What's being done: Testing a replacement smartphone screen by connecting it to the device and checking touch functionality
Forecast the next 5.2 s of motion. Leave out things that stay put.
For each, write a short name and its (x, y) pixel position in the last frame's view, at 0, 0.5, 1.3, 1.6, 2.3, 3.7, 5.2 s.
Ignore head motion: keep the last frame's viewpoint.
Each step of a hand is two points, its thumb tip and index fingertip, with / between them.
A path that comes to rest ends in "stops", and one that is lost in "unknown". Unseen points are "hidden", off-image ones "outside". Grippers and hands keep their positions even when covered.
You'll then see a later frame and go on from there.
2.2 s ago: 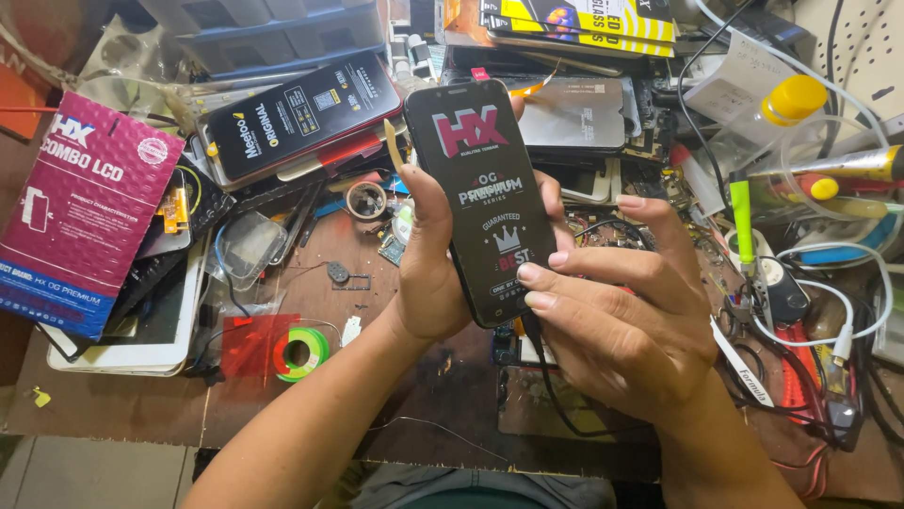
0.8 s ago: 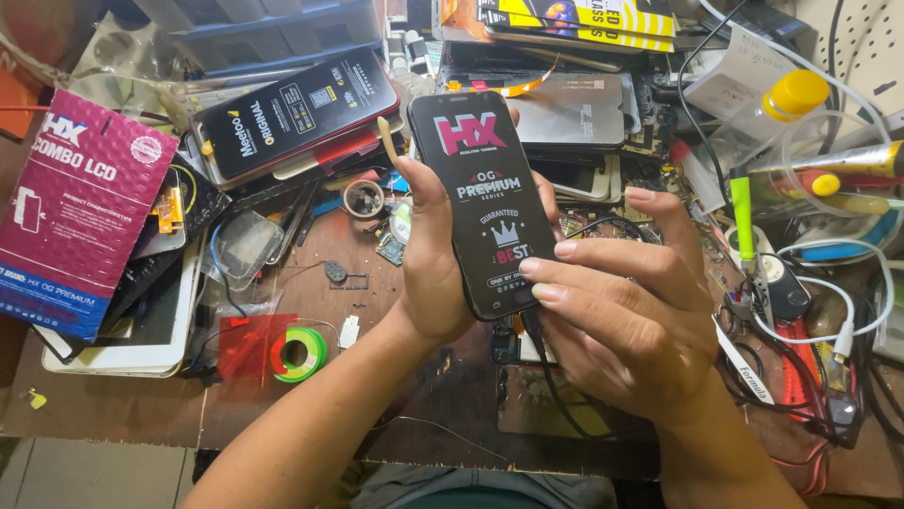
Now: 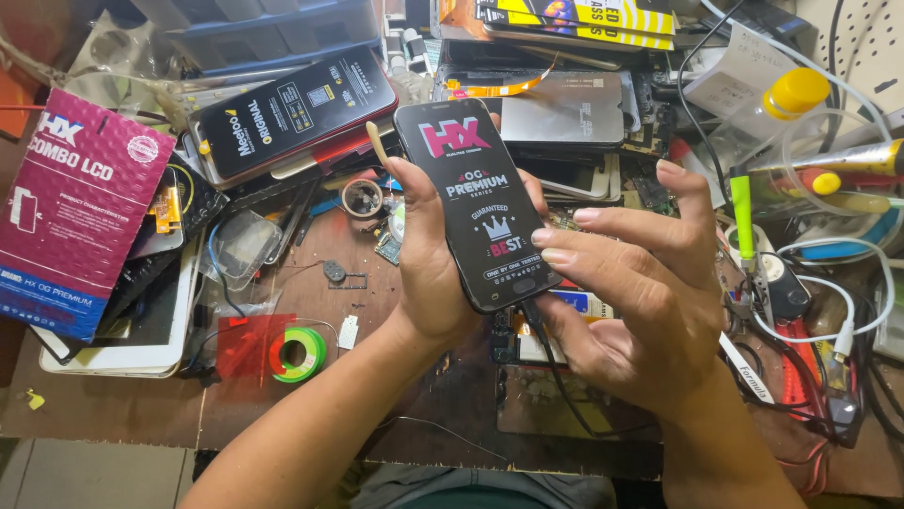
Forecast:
black smartphone with printed screen film: (479, 204) (487, 207) (498, 221) (518, 236) (521, 234) (479, 220) (478, 220)
left hand: (390, 160)/(512, 133) (398, 163)/(526, 119) (427, 197)/(556, 110) (471, 236)/(570, 123) (473, 229)/(573, 143) (403, 164)/(494, 168) (407, 161)/(487, 184)
right hand: (542, 279)/(562, 264) (555, 311)/(590, 261) (653, 284)/(684, 278) (630, 263)/(665, 248) (519, 313)/(619, 233) (537, 287)/(584, 233) (536, 268)/(575, 243)

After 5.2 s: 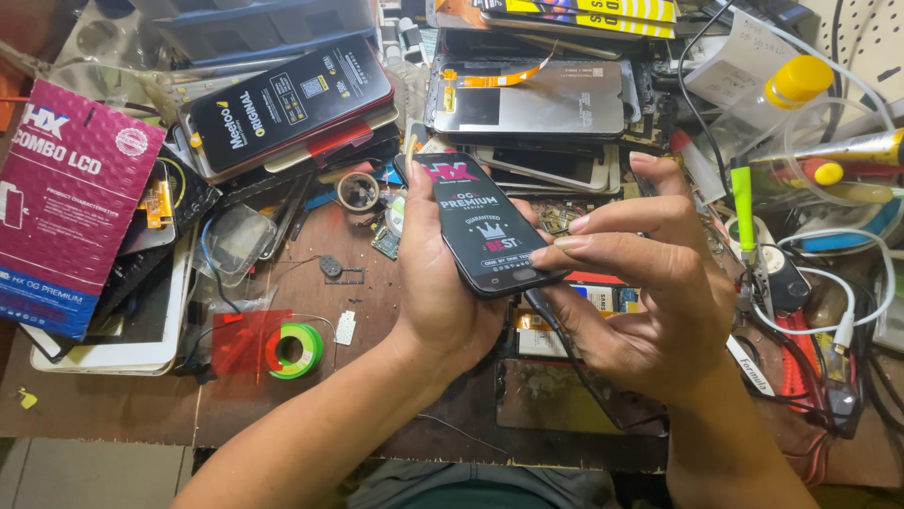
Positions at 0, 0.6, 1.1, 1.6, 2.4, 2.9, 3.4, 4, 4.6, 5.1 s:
left hand: (407, 163)/(490, 186) (420, 156)/(528, 213) (441, 155)/(530, 213) (435, 156)/(535, 214) (439, 158)/(521, 213) (436, 160)/(516, 216) (436, 164)/(516, 221) (439, 162)/(529, 220) (429, 163)/(521, 214) (411, 164)/(525, 213)
right hand: (541, 274)/(582, 250) (564, 258)/(620, 224) (568, 262)/(629, 215) (565, 259)/(625, 218) (553, 245)/(531, 244) (556, 267)/(523, 257) (554, 260)/(523, 256) (550, 261)/(522, 259) (539, 283)/(522, 264) (540, 265)/(510, 269)

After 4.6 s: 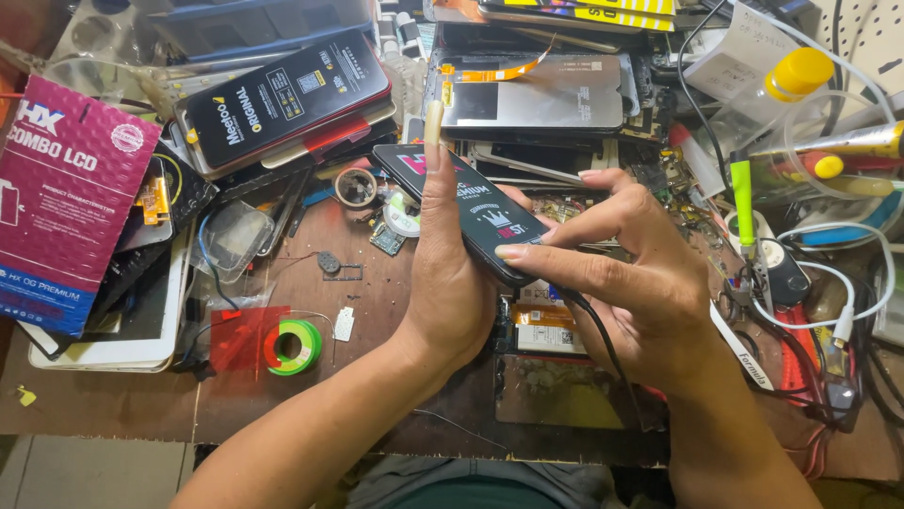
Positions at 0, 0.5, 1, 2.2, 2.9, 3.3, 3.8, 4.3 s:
black smartphone with printed screen film: (473, 211) (475, 209) (473, 211) (468, 202) (469, 204) (467, 203) (463, 190) (464, 193)
left hand: (425, 157)/(519, 209) (407, 159)/(523, 208) (400, 163)/(523, 209) (381, 160)/(487, 133) (430, 148)/(489, 138) (440, 150)/(488, 147) (403, 160)/(506, 77) (395, 171)/(504, 72)
right hand: (536, 278)/(520, 258) (538, 260)/(507, 264) (541, 272)/(517, 259) (530, 275)/(502, 273) (531, 267)/(496, 272) (533, 268)/(501, 267) (553, 294)/(511, 301) (637, 327)/(604, 304)

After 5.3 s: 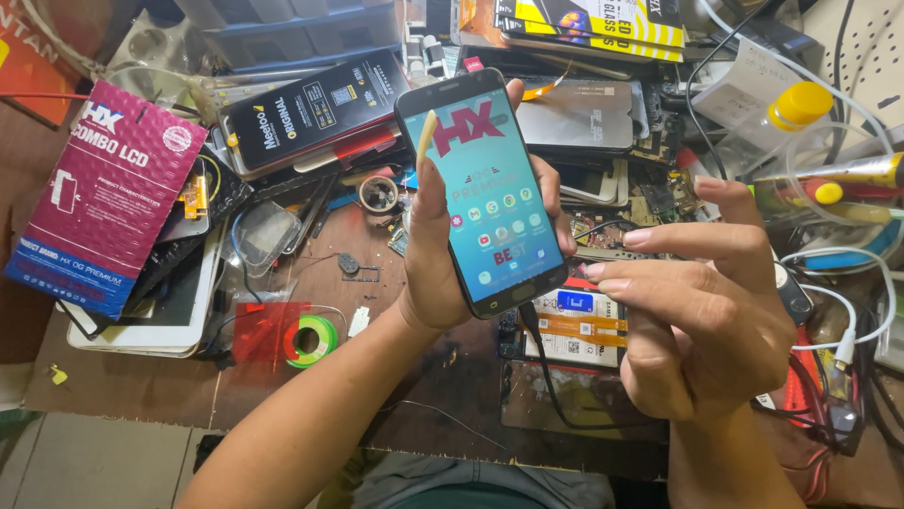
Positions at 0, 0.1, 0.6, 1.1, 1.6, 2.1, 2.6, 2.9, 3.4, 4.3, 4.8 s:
left hand: (425, 151)/(521, 83) (422, 151)/(522, 85) (440, 156)/(511, 98) (418, 148)/(497, 110) (427, 151)/(521, 176) (453, 167)/(482, 100) (455, 165)/(484, 104) (447, 165)/(465, 97) (438, 165)/(452, 98) (415, 167)/(539, 189) (414, 168)/(541, 188)
right hand: (658, 301)/(622, 297) (654, 303)/(618, 299) (603, 331)/(568, 307) (548, 270)/(587, 262) (570, 256)/(580, 266) (589, 271)/(595, 259) (577, 267)/(573, 263) (606, 247)/(607, 240) (579, 252)/(577, 252) (589, 251)/(589, 248) (567, 256)/(560, 257)

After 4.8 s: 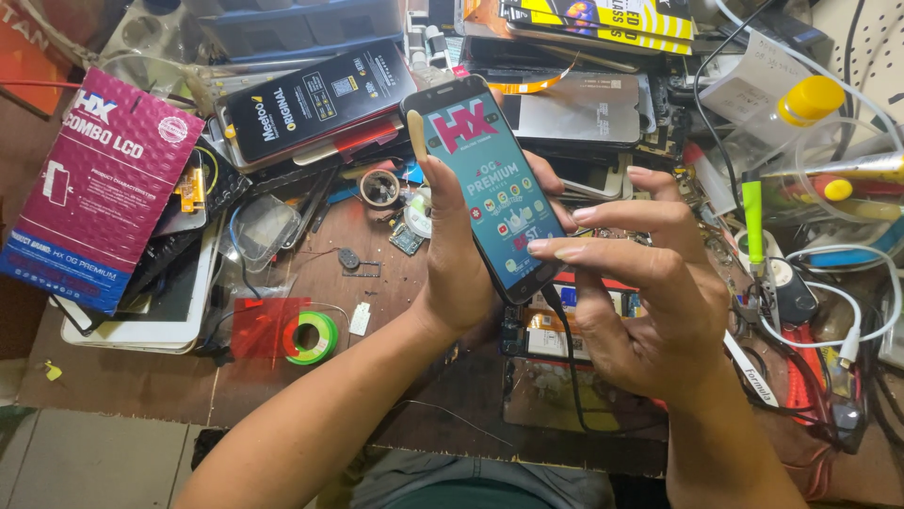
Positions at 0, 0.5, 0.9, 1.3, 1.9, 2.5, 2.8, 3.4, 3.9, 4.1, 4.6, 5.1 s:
left hand: (422, 167)/(552, 189) (426, 167)/(555, 190) (429, 170)/(552, 190) (434, 174)/(558, 192) stops
right hand: (579, 259)/(573, 261) (599, 257)/(597, 258) (609, 258)/(623, 266) (632, 248)/(631, 252) (617, 256)/(612, 258) (589, 269)/(572, 269) (604, 259)/(594, 259) (595, 272)/(582, 272) (591, 261)/(574, 265) (604, 258)/(593, 266) (574, 282)/(558, 281) (607, 260)/(599, 256)

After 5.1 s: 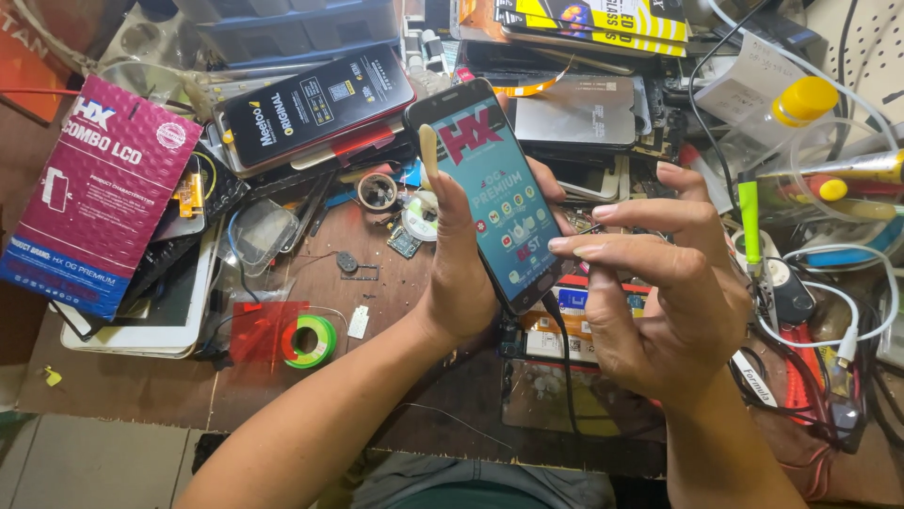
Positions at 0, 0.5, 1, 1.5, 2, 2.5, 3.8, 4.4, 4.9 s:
black smartphone with printed screen film: (489, 195) (488, 196) (494, 200) (499, 204) stops
left hand: (432, 182)/(556, 194) (427, 179)/(534, 132) (433, 188)/(521, 111) (439, 195)/(522, 106) (440, 196)/(523, 106) (444, 196)/(520, 105) (451, 199)/(566, 203) (447, 199)/(519, 110) (447, 201)/(519, 113)
right hand: (603, 262)/(594, 258) (608, 223)/(647, 212) (563, 272)/(574, 195) (545, 270)/(575, 202) (560, 265)/(575, 203) (557, 265)/(578, 204) (605, 273)/(581, 209) (611, 270)/(607, 228) (624, 246)/(609, 200)

